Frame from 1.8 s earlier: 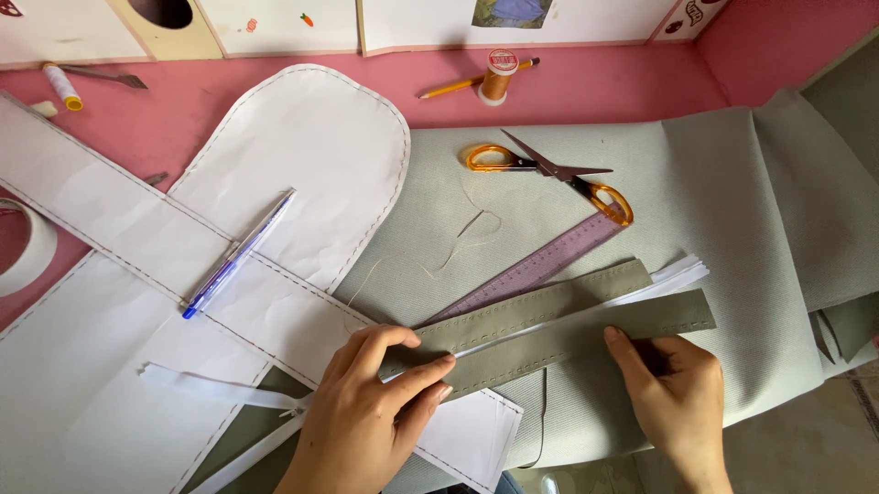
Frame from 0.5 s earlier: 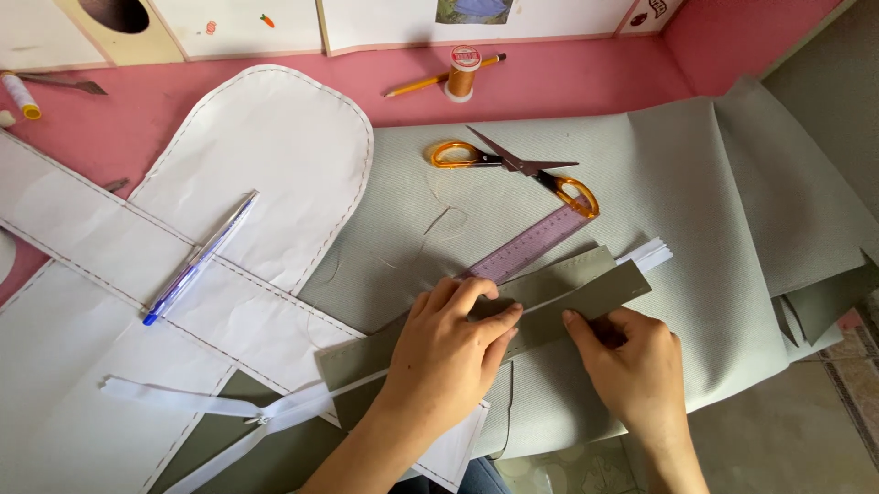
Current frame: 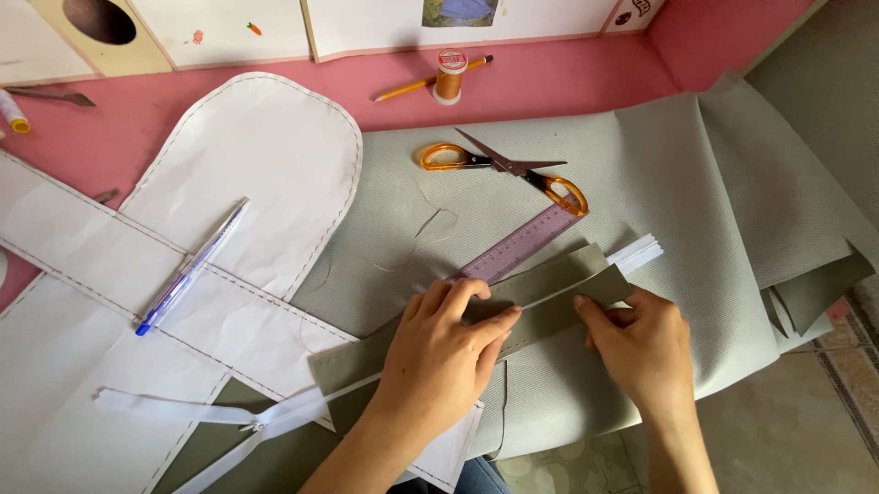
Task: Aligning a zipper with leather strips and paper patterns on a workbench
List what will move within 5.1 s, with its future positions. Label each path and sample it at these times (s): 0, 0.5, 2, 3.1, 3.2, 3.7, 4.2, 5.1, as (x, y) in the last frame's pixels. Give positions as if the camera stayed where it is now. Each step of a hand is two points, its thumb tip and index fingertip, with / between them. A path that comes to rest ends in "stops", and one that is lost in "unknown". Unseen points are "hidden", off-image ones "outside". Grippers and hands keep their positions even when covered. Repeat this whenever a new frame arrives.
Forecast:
white zipper sewn to green paper-backed leather strips: (470, 329) (471, 330) (471, 333) (467, 353) (461, 356) (463, 369) (480, 386) (517, 358)
sewing needle with thread: (427, 225) (427, 225) (427, 225) (427, 225) (427, 225) (427, 225) (463, 205) (543, 160)
left hand: (500, 331)/(513, 315) (493, 334)/(528, 312) (486, 350)/(507, 326) (382, 410)/(428, 369) (364, 417)/(410, 376) (287, 468)/(330, 430) (334, 377)/(351, 343) (388, 458)/(382, 379)
right hand: (580, 300)/(592, 333) (583, 299)/(594, 327) (513, 376)/(521, 312) (562, 327)/(573, 272) (561, 328)/(573, 272) (563, 331)/(573, 273) (462, 245)/(457, 235) (538, 162)/(541, 167)

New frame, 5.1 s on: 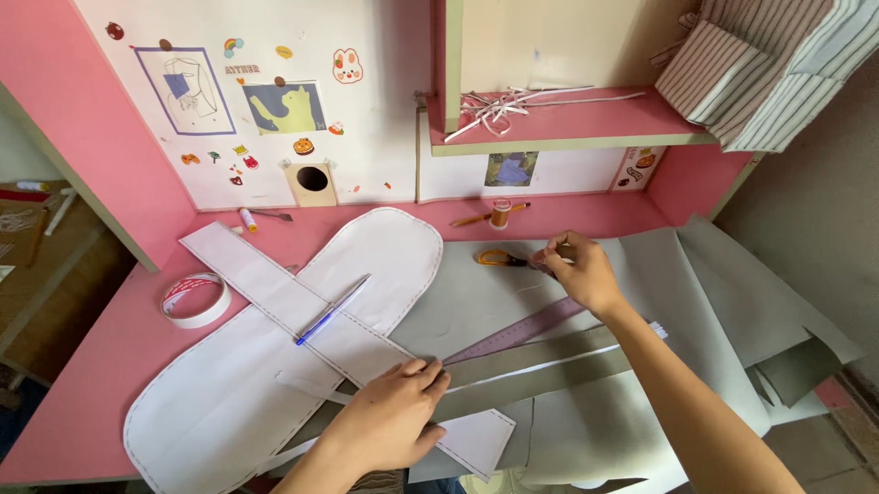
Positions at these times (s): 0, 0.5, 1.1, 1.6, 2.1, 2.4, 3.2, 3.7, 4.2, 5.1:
white zipper sewn to green paper-backed leather strips: (533, 369) (536, 365) (517, 373) (510, 362) (533, 335) (503, 324) (509, 292) (496, 270) (480, 331) (481, 277)
sewing needle with thread: (554, 255) (579, 261) (570, 320) (563, 290) hidden hidden (664, 295) (662, 293) (675, 259) (515, 284)
left hand: (443, 432)/(444, 376) (444, 394)/(451, 376) (452, 394)/(451, 393) (442, 382)/(456, 364) (431, 331)/(444, 343) (418, 345)/(421, 348) (420, 293)/(413, 305) (402, 285)/(400, 295) (381, 279)/(356, 277) (459, 262)/(458, 210)
right hand: (548, 254)/(549, 256) (587, 248)/(584, 254) (565, 325)/(570, 317) (568, 297)/(566, 293) (597, 310)/(591, 309) (627, 284)/(623, 280) (699, 287)/(705, 281) (688, 269)/(684, 271) (687, 266)/(667, 260) (525, 247)/(517, 245)

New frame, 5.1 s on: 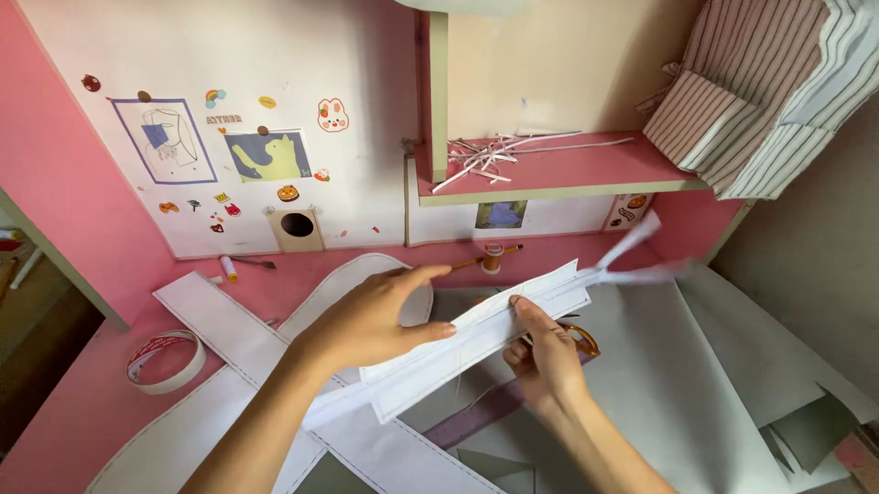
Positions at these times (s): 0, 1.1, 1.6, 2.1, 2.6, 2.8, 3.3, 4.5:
white zipper sewn to green paper-backed leather strips: (474, 340) (402, 339) (390, 355) (402, 354) (405, 353) (408, 351) (407, 360) (421, 359)
sewing needle with thread: (511, 343) (468, 322) (453, 348) (456, 340) (459, 339) (461, 338) (466, 345) (479, 362)
left hand: (450, 333)/(448, 271) (432, 341)/(418, 338) (439, 344)/(404, 353) (445, 336)/(430, 346) (447, 336)/(430, 345) (449, 336)/(425, 342) (453, 342)/(440, 351) (463, 343)/(457, 343)
right hand: (520, 305)/(512, 303) (470, 319)/(466, 328) (461, 350)/(452, 354) (466, 343)/(455, 347) (467, 343)/(456, 345) (469, 343)/(457, 346) (471, 347)/(463, 358) (476, 343)/(466, 341)

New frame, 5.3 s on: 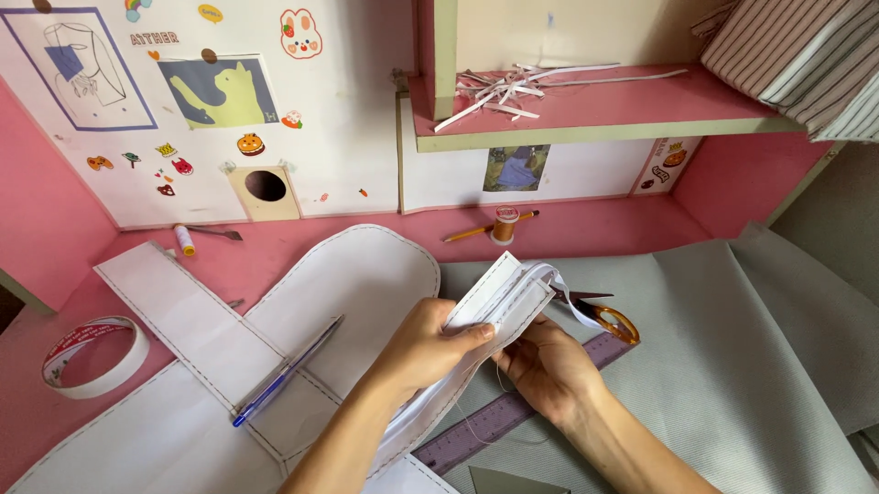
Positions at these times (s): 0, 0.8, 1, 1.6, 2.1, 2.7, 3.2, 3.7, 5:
white zipper sewn to green paper-backed leather strips: (437, 368) (432, 373) (430, 378) (364, 373) (366, 386) (366, 386) (414, 383) (379, 368) (369, 393)
sewing needle with thread: (499, 360) (500, 357) (500, 345) (500, 309) (491, 308) (492, 307) (518, 271) (615, 265) (684, 240)
left hand: (492, 329)/(481, 343) (491, 326)/(489, 328) (493, 331)/(491, 333) (419, 318)/(416, 287) (490, 321)/(488, 323) (476, 301)/(475, 299) (462, 323)/(460, 326) (428, 322)/(426, 299) (433, 345)/(406, 348)
right hand: (513, 324)/(508, 303) (507, 320)/(504, 302) (528, 306)/(521, 291) (515, 299)/(508, 299) (498, 304)/(494, 303) (504, 302)/(498, 302) (523, 285)/(512, 282) (625, 262)/(618, 257) (690, 247)/(683, 240)

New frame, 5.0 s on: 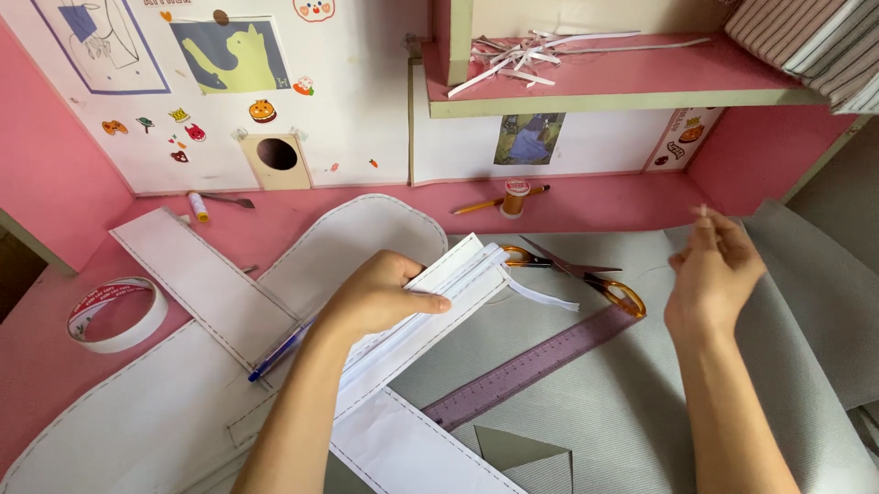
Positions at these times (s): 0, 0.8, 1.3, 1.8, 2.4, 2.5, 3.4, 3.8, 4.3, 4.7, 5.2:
white zipper sewn to green paper-backed leather strips: (385, 343) (414, 340) (416, 334) (413, 355) (394, 324) (417, 323) (438, 334) (450, 328) (454, 327) (456, 328) (449, 336)
sewing needle with thread: (698, 213) (480, 301) (483, 301) (484, 307) (496, 300) (487, 299) (493, 283) (492, 284) (498, 279) (497, 279) hidden
left hand: (444, 307)/(418, 308) (459, 313)/(448, 302) (464, 308)/(453, 306) (466, 309)/(460, 310) (433, 281)/(410, 266) (456, 294)/(431, 268) (467, 287)/(474, 278) (477, 281)/(484, 269) (475, 285)/(485, 272) (473, 287)/(486, 272) (483, 295)/(497, 290)
right hand: (703, 219)/(696, 212) (491, 305)/(483, 316) (495, 306)/(486, 313) (499, 317)/(492, 320) (503, 301)/(496, 305) (494, 301)/(485, 308) (501, 291)/(491, 300) (497, 285)/(487, 303) (505, 285)/(492, 300) (505, 286)/(489, 303) (504, 295)/(493, 311)

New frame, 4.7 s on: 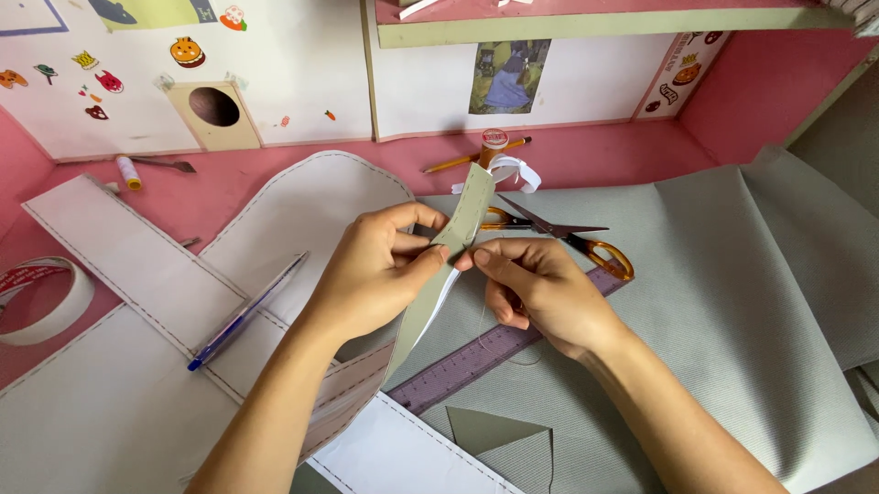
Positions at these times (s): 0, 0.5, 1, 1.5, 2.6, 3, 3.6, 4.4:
white zipper sewn to green paper-backed leather strips: (408, 313) (400, 322) (405, 316) (401, 317) (392, 307) (378, 312) (399, 286) (392, 290)
sewing needle with thread: (468, 247) hidden hidden hidden hidden (466, 247) (411, 194) hidden
left hand: (439, 257)/(455, 239) (452, 266)/(469, 259) (465, 271)/(456, 221) (478, 259)/(466, 262) (452, 276)/(442, 218) (461, 242)/(463, 243) (418, 193)/(419, 205) (435, 248)/(417, 146)
right hand: (478, 254)/(460, 275) (479, 264)/(466, 282) (481, 253)/(472, 266) (480, 256)/(474, 261) (527, 200)/(501, 228) (489, 232)/(491, 246) (498, 225)/(506, 235) (495, 228)/(502, 241)

